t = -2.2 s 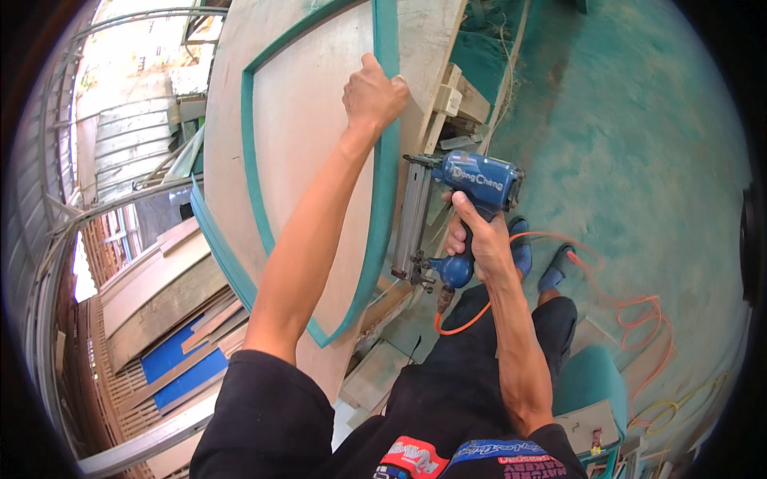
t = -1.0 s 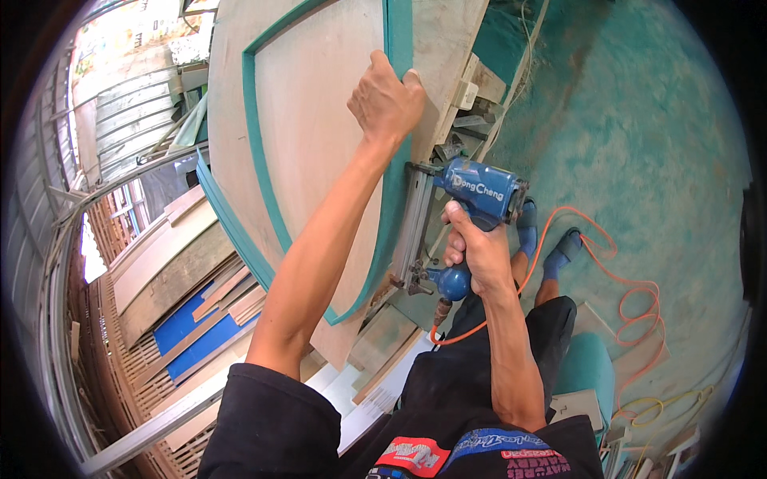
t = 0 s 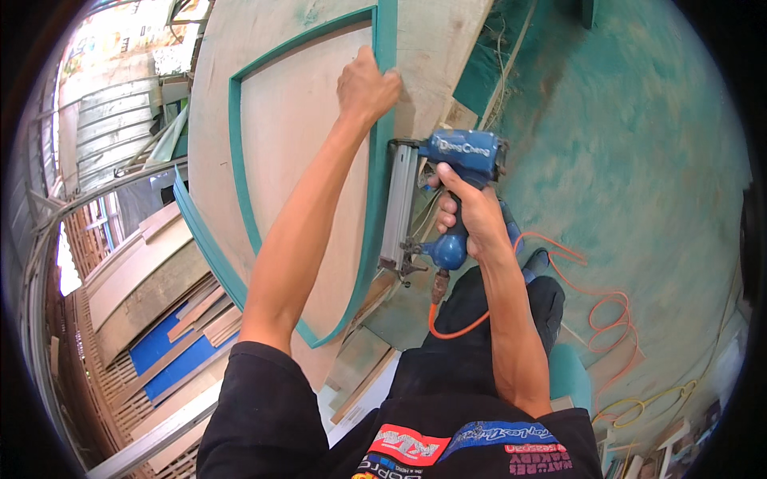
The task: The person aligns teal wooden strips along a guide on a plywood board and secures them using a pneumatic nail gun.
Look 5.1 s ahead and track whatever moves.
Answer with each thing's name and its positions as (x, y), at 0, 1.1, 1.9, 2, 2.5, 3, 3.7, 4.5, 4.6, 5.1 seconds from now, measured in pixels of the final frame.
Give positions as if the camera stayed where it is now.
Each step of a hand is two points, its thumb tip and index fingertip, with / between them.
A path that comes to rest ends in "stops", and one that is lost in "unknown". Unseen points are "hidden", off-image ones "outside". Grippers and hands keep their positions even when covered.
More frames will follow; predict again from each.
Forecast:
blue pneumatic nail gun: (446, 182) (447, 182) (455, 69) (454, 67) (454, 67) (452, 68) (461, 48) stops
arch-shaped plywood panel with teal rim: (306, 162) (305, 134) (300, 130) (300, 128) (301, 122) (297, 122) (297, 101) (296, 95) stops
left hand: (390, 71)/(374, 65) (393, 56)/(376, 58) (388, 57)/(380, 61) (388, 54)/(381, 59) (382, 47)/(379, 64) (377, 55)/(375, 71) (390, 56)/(381, 71) stops
right hand: (443, 166)/(437, 184) (440, 164)/(434, 183) (442, 50)/(441, 73) (441, 51)/(439, 72) (440, 51)/(442, 74) (442, 50)/(440, 74) (448, 33)/(448, 58) (450, 35)/(451, 59) stops

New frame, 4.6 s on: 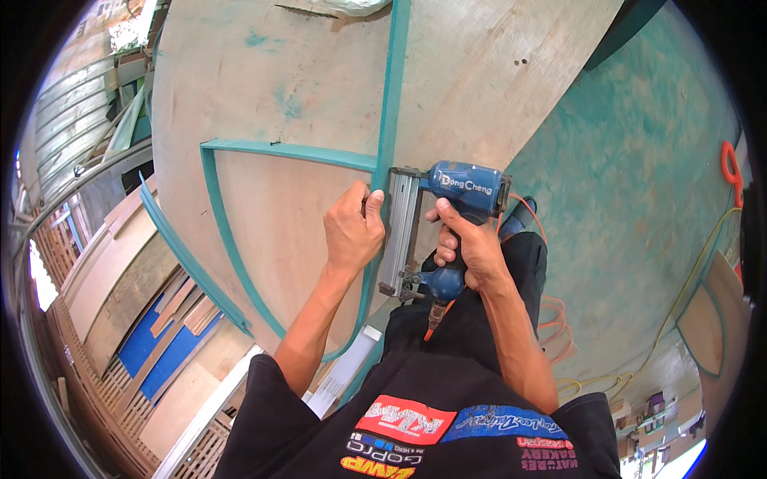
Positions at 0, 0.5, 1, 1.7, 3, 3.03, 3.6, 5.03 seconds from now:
blue pneumatic nail gun: (449, 216) (449, 217) (452, 215) (452, 215) (453, 213) (452, 212) (454, 212) (618, 136)
left hand: (379, 192)/(366, 207) (377, 192)/(365, 207) (381, 192)/(368, 211) (381, 192)/(368, 211) (381, 192)/(371, 213) (382, 193)/(371, 213) (379, 191)/(371, 211) (397, 196)/(380, 212)
right hand: (442, 201)/(436, 220) (440, 205)/(437, 223) (452, 198)/(438, 218) (446, 203)/(436, 219) (444, 206)/(431, 216) (444, 206)/(431, 216) (444, 207)/(432, 217) (624, 120)/(605, 115)

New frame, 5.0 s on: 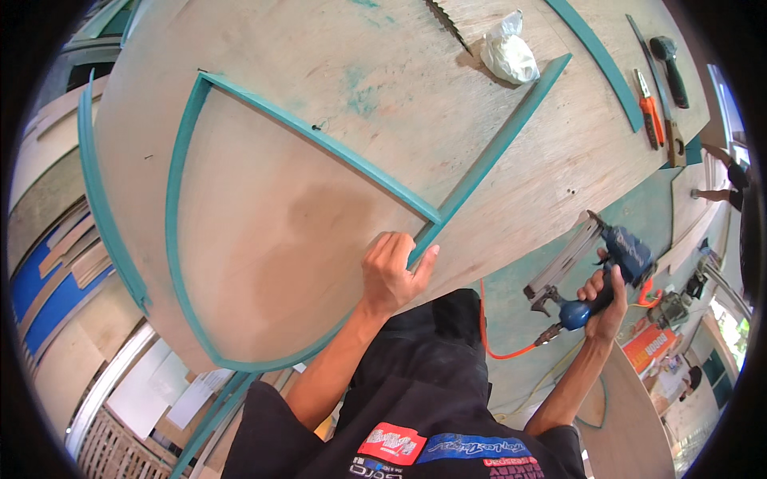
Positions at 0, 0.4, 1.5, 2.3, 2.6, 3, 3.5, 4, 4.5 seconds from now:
blue pneumatic nail gun: (603, 266) (608, 164) (627, 147) (603, 126) (607, 117) (618, 135) stops
arch-shaped plywood panel with teal rim: (282, 234) (263, 241) (273, 264) (284, 317) (292, 309) (287, 276) (281, 264) (289, 281) (301, 295)
short flat teal wooden strip: (603, 57) (603, 57) (603, 57) (603, 57) (603, 57) (603, 57) (603, 57) (591, 41) (601, 44)
left hand: (432, 247)/(410, 256) (430, 245)/(412, 253) (426, 273)/(417, 269) (418, 339)/(412, 336) (392, 352)/(377, 351) (354, 341)/(364, 333) (349, 324)/(353, 327) (359, 331)/(357, 332) (363, 340)/(361, 345)
right hand: (617, 265)/(603, 252) (605, 186)/(622, 158) (613, 158)/(626, 117) (588, 138)/(604, 99) (589, 130)/(605, 91) (624, 123)/(626, 109) (624, 103)/(619, 94) (617, 96)/(615, 79) (623, 84)/(629, 76)

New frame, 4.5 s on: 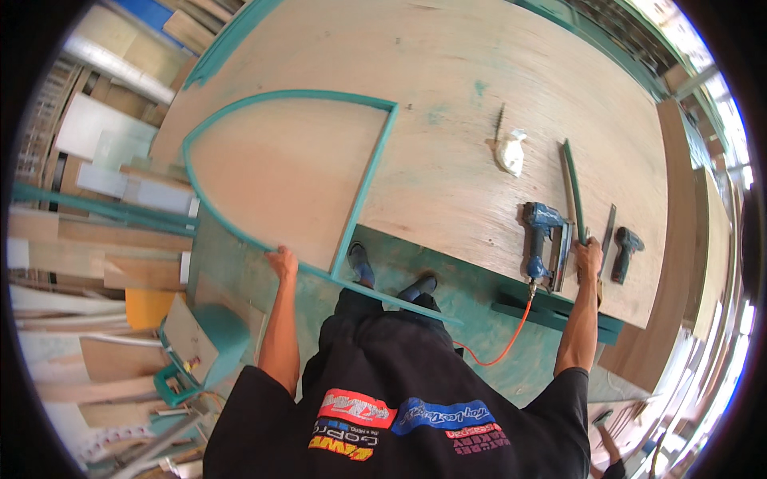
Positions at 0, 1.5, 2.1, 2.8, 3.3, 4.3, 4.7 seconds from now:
arch-shaped plywood panel with teal rim: (288, 177) (289, 177) (293, 174) (288, 180) (292, 178) (271, 187) (271, 187)
short flat teal wooden strip: (575, 201) (364, 222) (358, 208) (353, 220) (356, 216) (333, 237) (366, 231)
left hand: (280, 244)/(271, 251) (328, 274)/(344, 272) (337, 272)/(345, 269) (320, 271)/(342, 265) (319, 273)/(335, 271) (302, 253)/(312, 254) (347, 274)/(347, 269)
right hand: (577, 242)/(586, 244) (410, 166)/(402, 165) (369, 183)/(381, 171) (345, 232)/(347, 240) (342, 234)/(347, 242) (396, 238)/(408, 222) (374, 206)/(373, 214)

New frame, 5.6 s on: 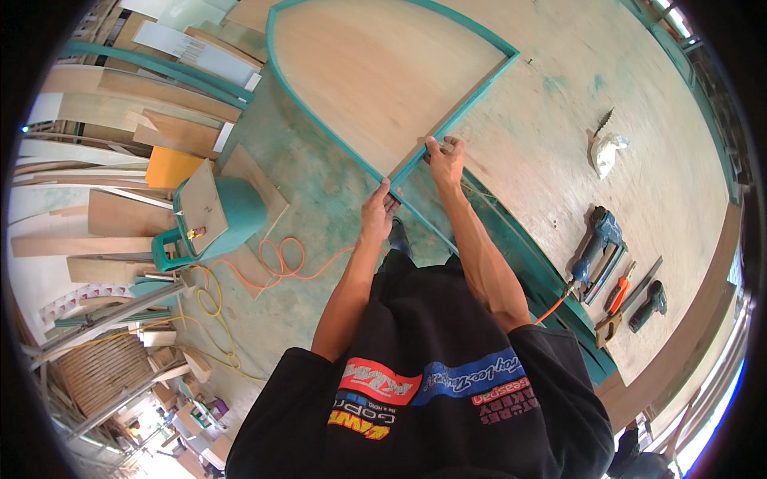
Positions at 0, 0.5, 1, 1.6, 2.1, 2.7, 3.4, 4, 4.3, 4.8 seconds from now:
short flat teal wooden strip: (441, 135) (442, 135) (446, 133) (451, 130) (462, 131) (449, 143) (411, 152) (401, 148) (433, 140) (437, 144)
white plastic glue bag: (606, 153) (606, 153) (606, 153) (606, 153) (606, 153) (606, 153) (606, 153) (606, 153) (609, 139) (504, 186)
left hand: (383, 181)/(392, 183) (386, 184)/(391, 186) (370, 184)/(387, 187) (333, 229)/(345, 232) (309, 207)/(319, 209) (341, 153)/(347, 156) (412, 147)/(426, 140) (405, 138)/(400, 132) (431, 129)/(431, 127) (420, 123)/(441, 143)
right hand: (429, 137)/(444, 140) (411, 156)/(425, 155) (416, 153)/(415, 160) (414, 149)/(422, 149) (425, 152)/(432, 159) (422, 161)/(423, 168) (390, 218)/(406, 199) (585, 124)/(612, 144) (589, 142)/(600, 132) (499, 168)/(495, 157)

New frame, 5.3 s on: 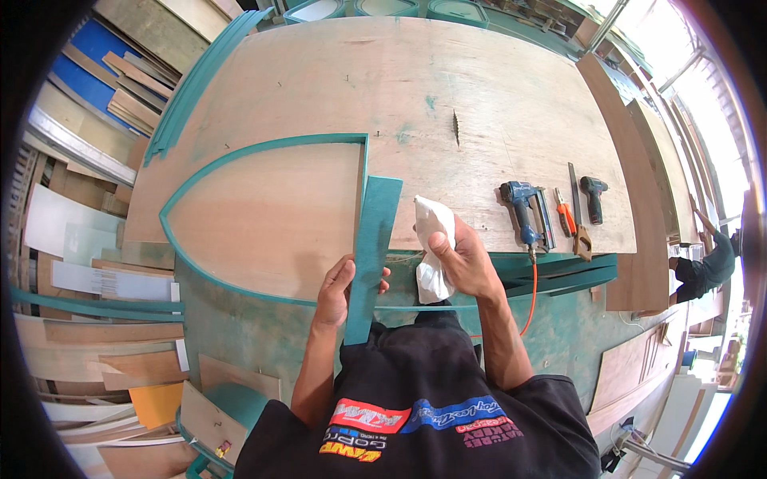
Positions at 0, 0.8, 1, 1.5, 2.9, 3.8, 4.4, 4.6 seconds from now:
short flat teal wooden strip: (372, 260) (382, 249) (386, 249) (394, 235) (349, 187) (388, 231) (367, 238) (362, 243)
white plastic glue bag: (434, 248) (426, 217) (430, 215) (418, 239) (409, 303) (483, 197) stops
left hand: (348, 260)/(373, 259) (365, 258)/(385, 253) (369, 256)/(390, 253) (372, 239)/(397, 235) (322, 174)/(348, 164) (373, 210)/(391, 213) (363, 213)/(346, 202) (367, 213)/(353, 196)
right hand: (427, 233)/(420, 220) (408, 190)/(415, 185) (411, 185)/(419, 186) (401, 215)/(408, 224) (393, 290)/(399, 291) (407, 251)/(386, 252) (367, 264)/(368, 251) (361, 269)/(365, 254)

